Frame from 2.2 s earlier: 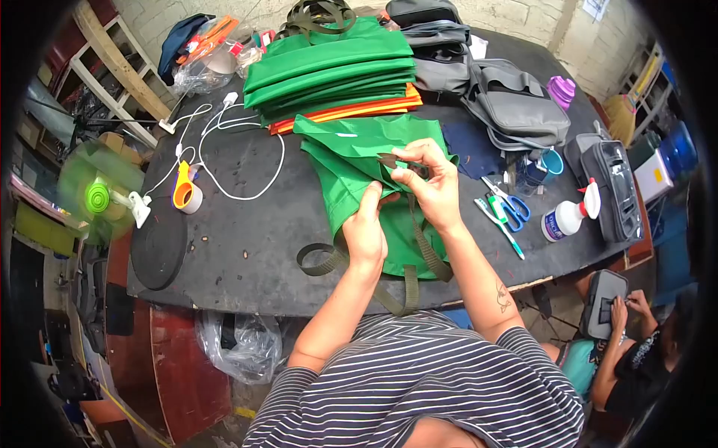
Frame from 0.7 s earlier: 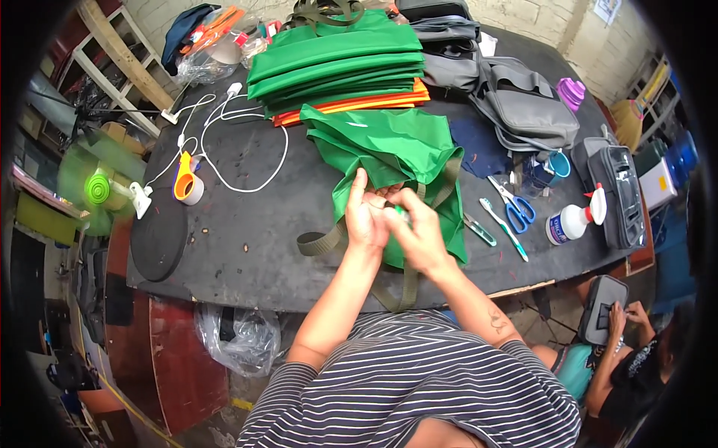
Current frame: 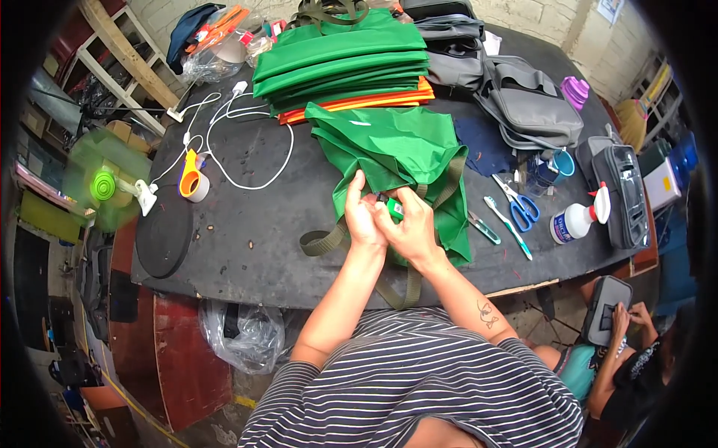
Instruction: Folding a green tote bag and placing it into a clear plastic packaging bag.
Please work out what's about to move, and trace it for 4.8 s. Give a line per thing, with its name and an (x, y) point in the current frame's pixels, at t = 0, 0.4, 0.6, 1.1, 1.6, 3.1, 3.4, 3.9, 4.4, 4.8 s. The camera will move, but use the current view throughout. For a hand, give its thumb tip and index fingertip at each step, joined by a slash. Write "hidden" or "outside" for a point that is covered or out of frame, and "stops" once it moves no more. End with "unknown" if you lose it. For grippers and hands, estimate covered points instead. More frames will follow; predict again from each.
green tote bag with white logo: (390, 168) (390, 173) (386, 168) (389, 169) (390, 170) (377, 177) (380, 174) (381, 175) (374, 187) (371, 197)
green lighter: (394, 208) (392, 211) (391, 213) (390, 217) (390, 217) (390, 213) (380, 218) (379, 219) (433, 286) (513, 392)
left hand: (352, 172)/(378, 163) (356, 194)/(379, 168) (341, 192)/(369, 167) (352, 188)/(368, 173) (353, 188)/(372, 177) (325, 192)/(346, 174) (329, 192)/(360, 179) (329, 193)/(364, 191) (286, 245)/(308, 198) (273, 261)/(292, 236)
right hand: (378, 207)/(388, 191) (395, 205)/(401, 188) (386, 205)/(395, 186) (373, 218)/(386, 206) (379, 216)/(387, 207) (372, 217)/(387, 199) (364, 220)/(380, 208) (366, 220)/(379, 209) (544, 327)/(522, 330) (523, 427)/(531, 437)

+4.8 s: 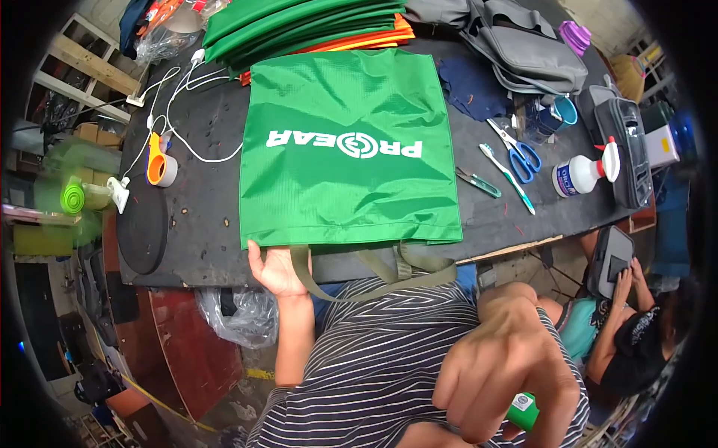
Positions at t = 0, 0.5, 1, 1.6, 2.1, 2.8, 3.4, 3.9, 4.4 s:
green tote bag with white logo: (348, 151) (347, 153) (345, 152) (239, 26) (282, 54) (275, 38) (258, 17) hidden (344, 172)
green lighter: (522, 411) (494, 168) (503, 143) stops
left hand: (247, 242)/(263, 210) (291, 279)/(310, 253) (223, 142)/(211, 131) (58, 94)/(86, 68) (198, 171)/(180, 128) (156, 147)/(150, 116) (60, 108)/(64, 69) unknown
right hand: outside (471, 170)/(479, 144) (431, 85)/(441, 73) outside outside outside unknown

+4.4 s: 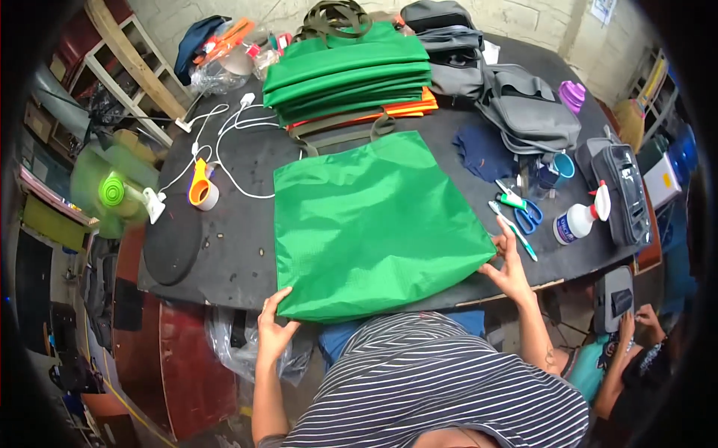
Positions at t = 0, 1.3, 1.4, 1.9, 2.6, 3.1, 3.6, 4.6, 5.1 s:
green tote bag with white logo: (376, 224) (371, 235) (370, 236) (359, 236) (358, 236) (360, 237) (364, 233) (365, 233) (372, 233)
left hand: (299, 320)/(289, 289) (286, 303)/(285, 306) (287, 302)/(287, 308) (370, 290)/(354, 261) (341, 279)/(330, 254) (313, 280)/(304, 257) (285, 200)/(280, 190) (320, 145)/(312, 146) (328, 135)/(324, 137)
right hand: (481, 268)/(497, 220) (466, 257)/(472, 246) (464, 255)/(472, 240) (446, 255)/(451, 226) (403, 261)/(408, 228) (396, 254)/(400, 221) (337, 235)/(338, 205) unknown

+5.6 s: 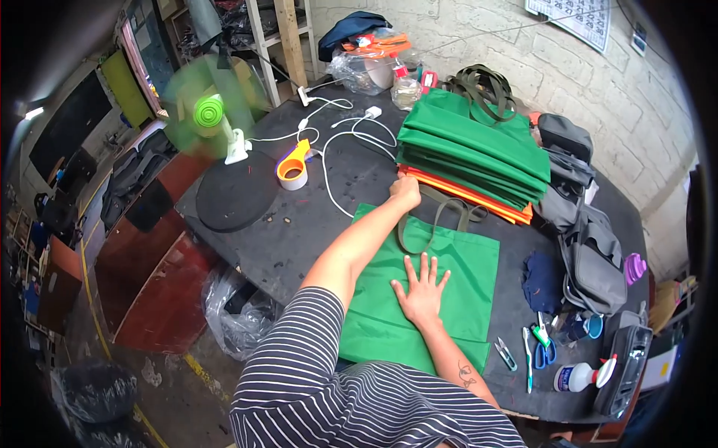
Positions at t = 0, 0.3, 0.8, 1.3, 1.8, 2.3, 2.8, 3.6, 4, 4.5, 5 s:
green tote bag with white logo: (417, 293) (415, 292) (405, 293) (419, 295) (413, 297) (413, 297) (408, 297) (465, 251) (524, 99) (511, 70) (483, 133)
left hand: (411, 194)/(409, 187) (448, 175)/(449, 176) (451, 151)/(459, 139) (439, 125)/(446, 106) (415, 235)/(434, 220) (383, 196)/(383, 174) (323, 317)/(303, 313) (290, 152)/(323, 165) outside (411, 25)/(421, 22) (405, 113)/(411, 104)

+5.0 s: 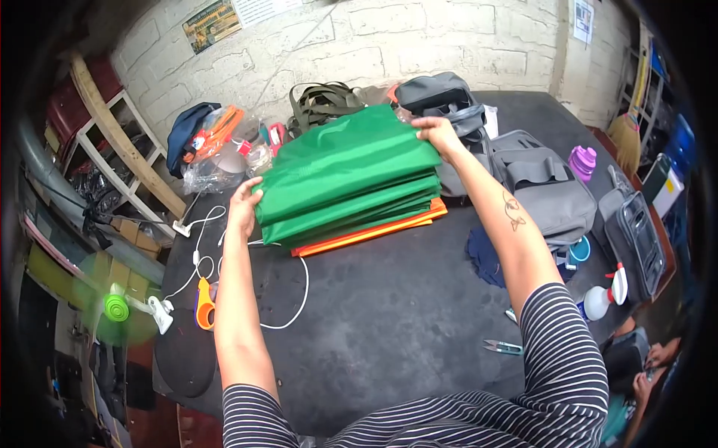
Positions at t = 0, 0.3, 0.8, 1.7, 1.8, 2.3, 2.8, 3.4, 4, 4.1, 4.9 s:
left hand: (263, 196)/(264, 181) (303, 176)/(299, 161) (384, 187)/(388, 167) (386, 176)/(383, 161) (394, 183)/(384, 166) (395, 191)/(383, 170) (394, 190)/(381, 170) (386, 179)/(378, 162) (385, 184)/(380, 161) stops
right hand: (415, 139)/(409, 129) (417, 134)/(421, 134) (432, 133)/(428, 141) (441, 173)/(436, 164) (438, 171)/(433, 163) (432, 168)/(432, 162) (435, 170)/(430, 165) (429, 171)/(426, 172) (423, 173)/(417, 168) (424, 171)/(418, 166) (431, 187)/(425, 187)

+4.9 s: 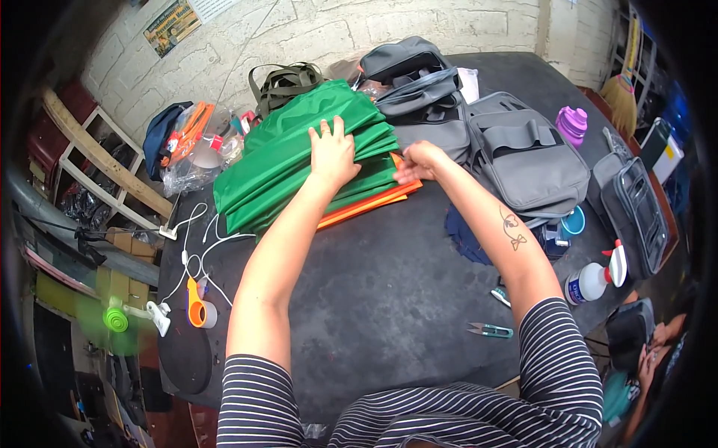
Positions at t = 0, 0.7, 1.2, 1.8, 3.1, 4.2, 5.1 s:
green tote bag with white logo: (301, 143) (300, 141) (297, 136) (284, 143) (356, 353) (362, 336) (384, 318)
stack of green tote bags: (307, 174) (309, 170) (309, 170) (294, 171) (356, 364) (361, 347) (388, 336)
left hand: (354, 166)/(343, 141) (356, 160)/(345, 141) (371, 223)/(362, 206) (356, 217)/(347, 191) (195, 387)/(189, 370) (278, 397)/(264, 382) (239, 380)/(267, 355)
right hand: (405, 162)/(399, 162) (402, 127)/(389, 161) (386, 95)/(368, 130) (369, 118)/(361, 115) (479, 386)/(467, 363) (282, 200)/(301, 192) (495, 272)/(474, 275)

